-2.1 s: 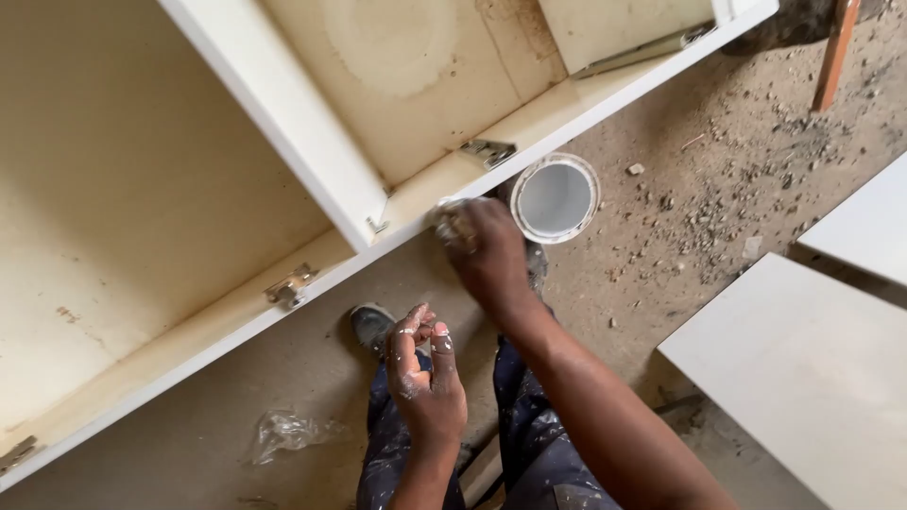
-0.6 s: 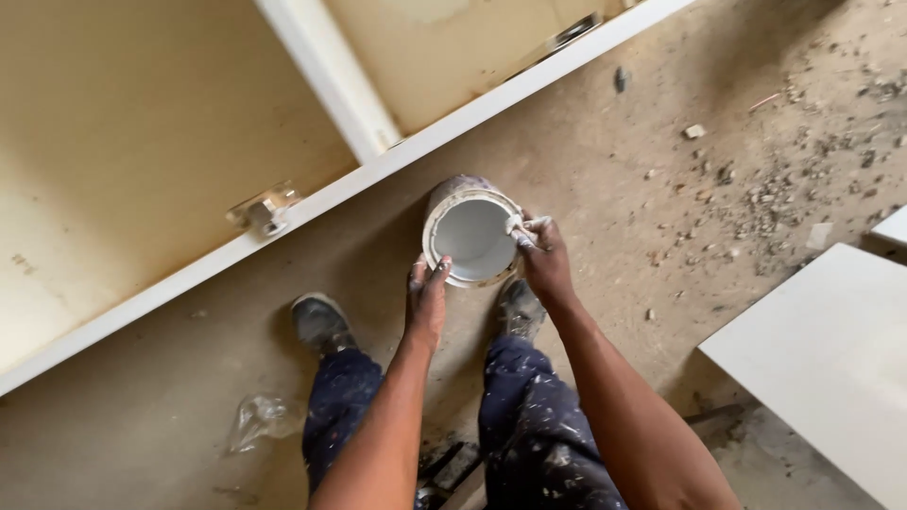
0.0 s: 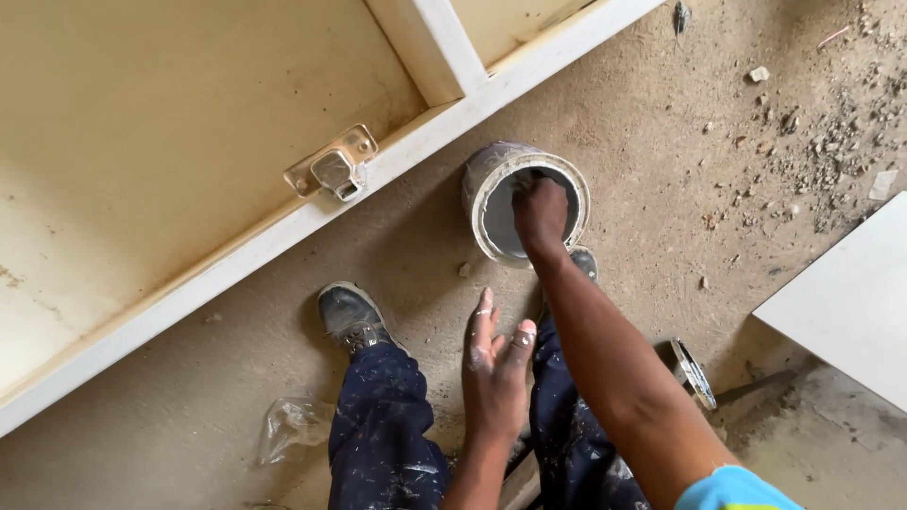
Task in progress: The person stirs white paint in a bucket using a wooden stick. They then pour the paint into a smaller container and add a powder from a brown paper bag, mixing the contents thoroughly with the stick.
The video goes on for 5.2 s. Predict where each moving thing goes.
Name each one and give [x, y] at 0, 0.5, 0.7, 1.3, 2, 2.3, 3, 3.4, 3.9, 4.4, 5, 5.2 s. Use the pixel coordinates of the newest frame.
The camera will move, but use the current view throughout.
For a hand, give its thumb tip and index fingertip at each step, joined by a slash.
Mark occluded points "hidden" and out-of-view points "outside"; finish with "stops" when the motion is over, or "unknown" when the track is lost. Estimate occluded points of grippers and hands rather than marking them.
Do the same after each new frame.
paint-soaked rag: [524, 184] [522, 182] [519, 208] [505, 240] [513, 251] [549, 244] [460, 168] [426, 196] [527, 175] outside [626, 25] [390, 203]
left hand: [523, 320]/[483, 286] [504, 317]/[479, 287] [494, 309]/[471, 281] [487, 300]/[467, 283] [460, 301]/[450, 283] [428, 289]/[437, 260] [442, 249]/[463, 209] [442, 217]/[466, 199] [508, 209]/[519, 199] [509, 223]/[523, 196] [358, 353]/[394, 336] [356, 361]/[395, 341]
right hand: [526, 194]/[520, 201] [519, 189]/[516, 197] [533, 196]/[520, 206] [517, 231]/[515, 235] [514, 246]/[514, 253] [544, 226]/[536, 219] [433, 170]/[439, 151] [412, 207]/[413, 185] [522, 160]/[516, 170] outside [595, 15]/[598, 21] [358, 193]/[384, 200]

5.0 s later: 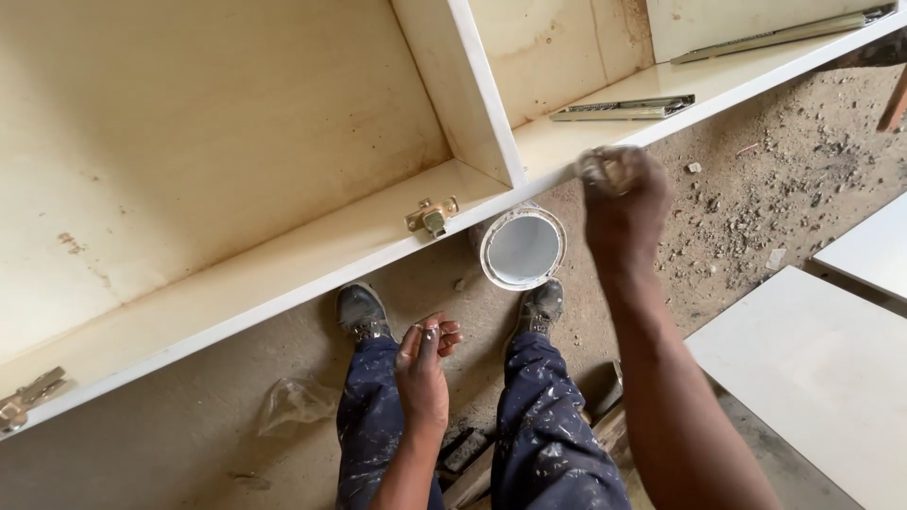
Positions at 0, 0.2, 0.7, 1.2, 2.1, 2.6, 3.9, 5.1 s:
white paint bucket: [520, 246] [520, 246] [520, 246] [520, 246] [520, 246] [520, 246] [549, 292] outside
paint-soaked rag: [605, 169] [470, 237] [544, 222] [513, 229] [582, 308] [590, 292] [639, 359] hidden
left hand: [428, 323]/[445, 317] [432, 326]/[449, 319] [383, 332]/[406, 321] [379, 341]/[405, 329] [496, 329]/[498, 317] [498, 264]/[467, 262] [539, 353]/[508, 330] outside
right hand: [591, 161]/[592, 163] [456, 230]/[465, 235] [542, 220]/[529, 219] [521, 231]/[493, 223] [588, 298]/[579, 295] [594, 296]/[589, 288] [643, 367]/[634, 352] unknown

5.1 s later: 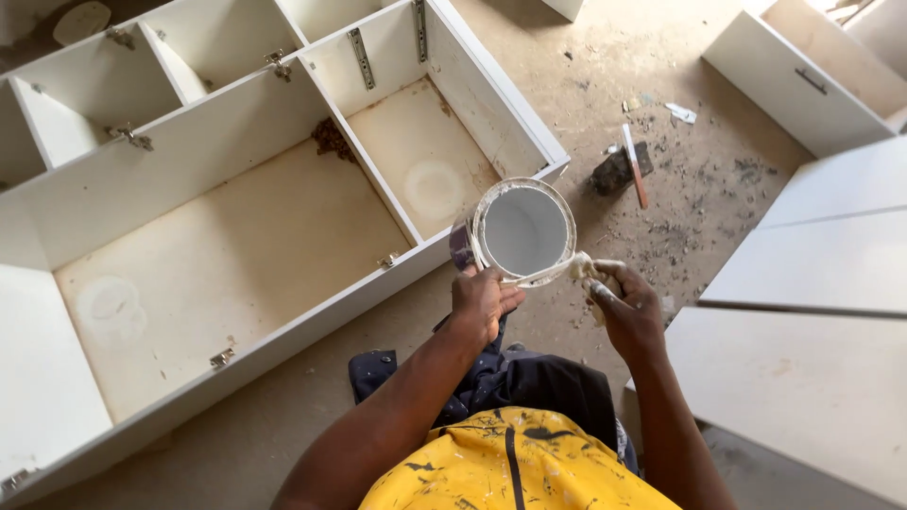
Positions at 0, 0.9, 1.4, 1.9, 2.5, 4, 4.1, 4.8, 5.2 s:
white paint bucket: [519, 232] [585, 190] [592, 116] [621, 65] outside outside outside outside outside
paint-soaked rag: [588, 278] [687, 233] [694, 123] [713, 41] outside outside outside outside outside
left hand: [497, 275]/[481, 264] [582, 218]/[546, 228] [581, 124]/[555, 136] [613, 68]/[603, 75] [721, 3]/[698, 17] outside outside outside outside
right hand: [591, 284]/[594, 267] [695, 244]/[681, 229] [698, 104]/[682, 106] [717, 38]/[705, 34] outside outside outside outside outside

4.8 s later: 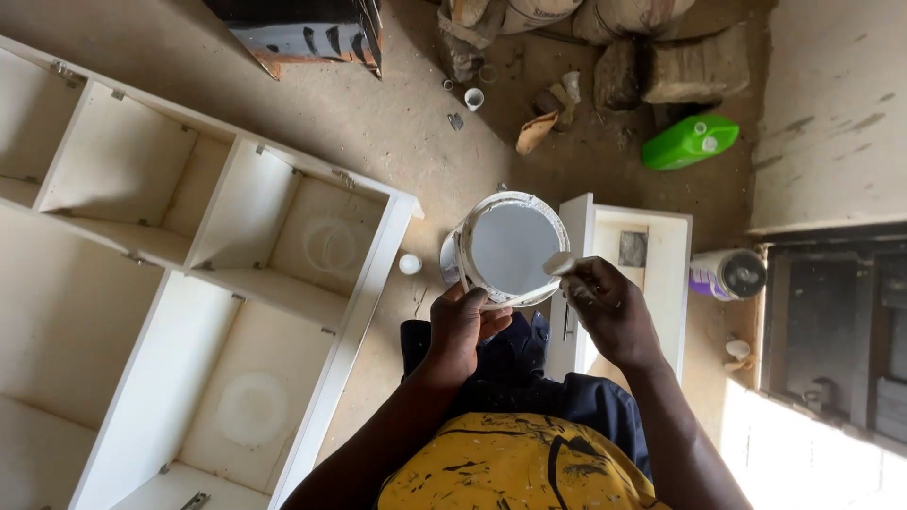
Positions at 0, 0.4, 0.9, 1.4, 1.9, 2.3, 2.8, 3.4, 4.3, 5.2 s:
white paint bucket: [510, 249] [501, 135] [484, 54] [500, 50] [482, 91] [446, 126] [422, 129] stops
paint-soaked rag: [565, 271] [549, 148] [552, 19] [550, 21] [511, 62] [478, 123] [480, 111] [490, 9] [503, 20] [503, 20]
wooden stick: hidden outside outside outside outside outside outside outside [465, 1] [465, 91]
left hand: [485, 296]/[473, 280] [483, 154]/[476, 156] [501, 49]/[504, 84] [512, 45]/[509, 82] [491, 93]/[479, 106] [449, 133]/[445, 140] [434, 139]/[440, 142] [488, 64]/[490, 77] [468, 72]/[466, 75] [477, 97]/[476, 98]
right hand: [567, 285]/[559, 275] [551, 116]/[546, 111] outside outside/[540, 3] [507, 41]/[521, 42] [470, 101]/[470, 102] [469, 89]/[471, 87] [488, 4]/[488, 3] [468, 25]/[466, 32] [491, 102]/[490, 104]

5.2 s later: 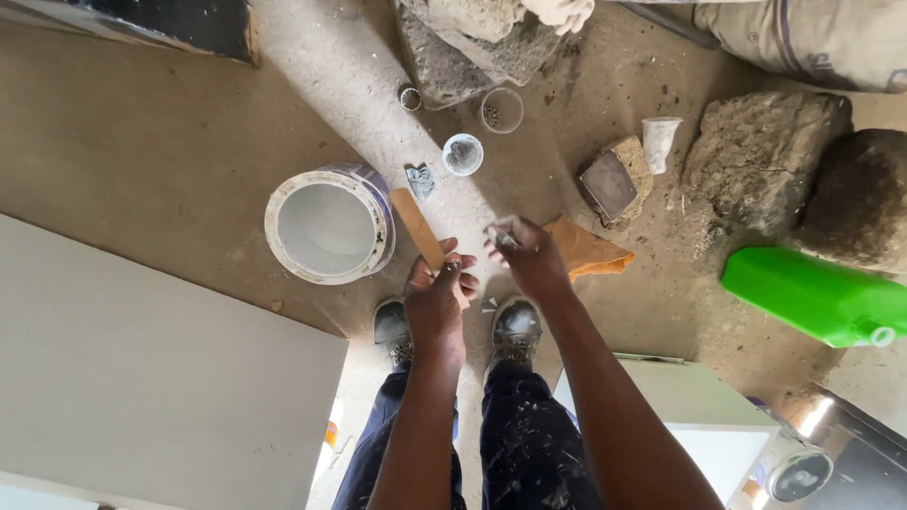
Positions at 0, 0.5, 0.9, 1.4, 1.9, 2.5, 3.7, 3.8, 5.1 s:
wooden stick: [425, 241] [429, 247] [391, 253] [371, 258] [374, 271] [378, 269] [352, 275] [347, 278] [382, 266]
small white plastic cup: [462, 154] [461, 157] [472, 208] [441, 285] [438, 295] [444, 297] [427, 289] [425, 290] [454, 290]
left hand: [455, 258]/[452, 244] [466, 258]/[460, 260] [403, 242]/[423, 228] [404, 254]/[430, 253] [404, 265]/[435, 261] [412, 266]/[440, 262] [378, 271]/[406, 251] [373, 272]/[405, 253] [409, 267]/[430, 258]
right hand: [489, 238]/[484, 226] [454, 199]/[455, 183] [482, 269]/[468, 251] [446, 300]/[448, 284] [424, 308]/[421, 285] [433, 313]/[429, 290] [422, 315]/[411, 299] [417, 316]/[410, 300] [462, 312]/[463, 318]

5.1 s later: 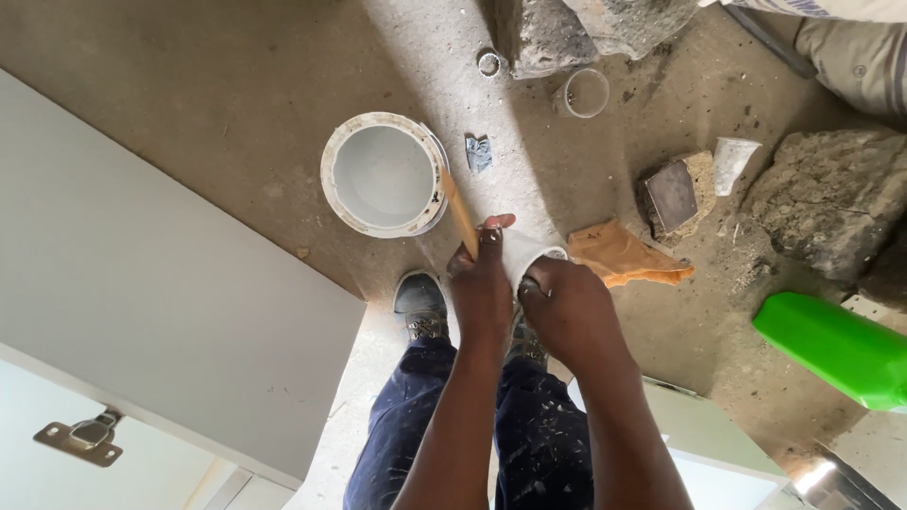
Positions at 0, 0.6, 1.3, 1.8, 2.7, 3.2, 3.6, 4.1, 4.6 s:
wooden stick: [462, 217] [505, 221] [457, 255] [346, 277] [329, 388] [374, 361] [448, 299] [490, 286] [496, 283]
small white plastic cup: [529, 259] [557, 273] [560, 317] [461, 344] [440, 458] [487, 390] [552, 363] [557, 227] [548, 215]
left hand: [494, 222]/[514, 219] [531, 240]/[544, 247] [507, 275]/[536, 262] [408, 285]/[445, 268] [391, 390]/[430, 359] [428, 362]/[461, 351] [487, 309]/[523, 303] [495, 309]/[495, 310] [496, 305]/[502, 305]
right hand: [530, 285]/[526, 293] [550, 292]/[555, 309] [584, 333]/[581, 316] [453, 398]/[481, 389] outside [494, 471]/[518, 476] [590, 370]/[587, 352] [565, 247]/[579, 238] [551, 233]/[561, 235]

